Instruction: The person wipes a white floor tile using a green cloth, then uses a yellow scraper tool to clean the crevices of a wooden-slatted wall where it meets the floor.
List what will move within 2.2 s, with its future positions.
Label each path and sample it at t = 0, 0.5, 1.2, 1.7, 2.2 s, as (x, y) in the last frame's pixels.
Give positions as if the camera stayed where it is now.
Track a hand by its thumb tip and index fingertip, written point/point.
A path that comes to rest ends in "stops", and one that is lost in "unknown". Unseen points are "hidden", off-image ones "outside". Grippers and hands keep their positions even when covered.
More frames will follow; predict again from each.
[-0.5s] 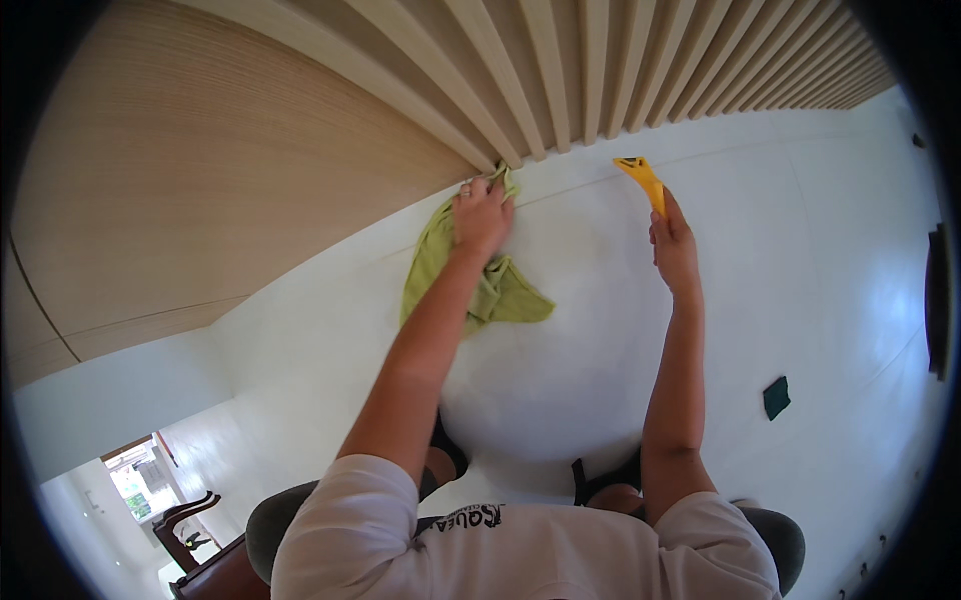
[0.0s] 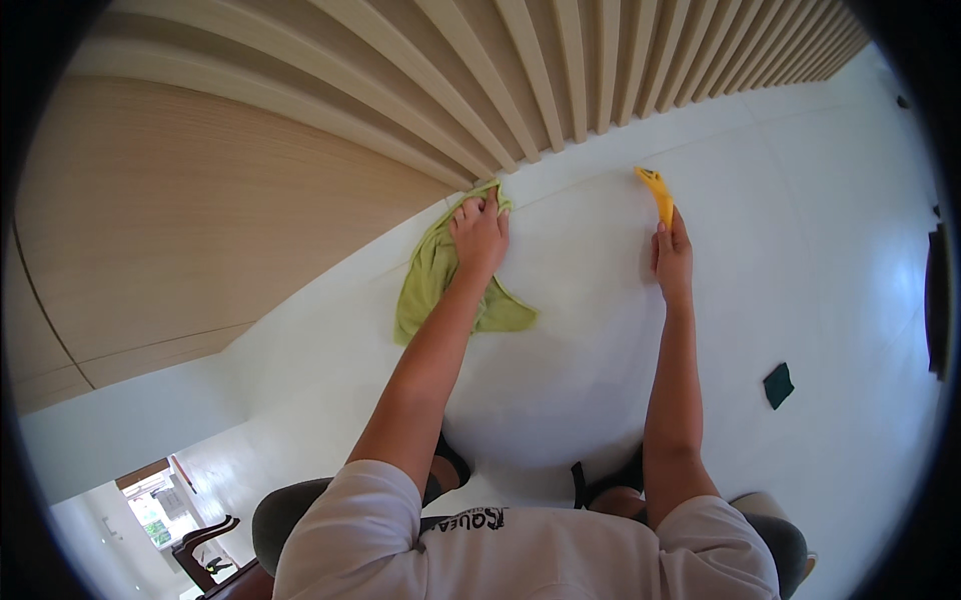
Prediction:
light green cloth: (443, 277) (445, 274) (459, 253) (467, 250) (480, 237)
left hand: (502, 218)/(490, 196) (515, 202)/(499, 184) (564, 180)/(537, 152) (569, 186)/(545, 155) (583, 175)/(563, 144)

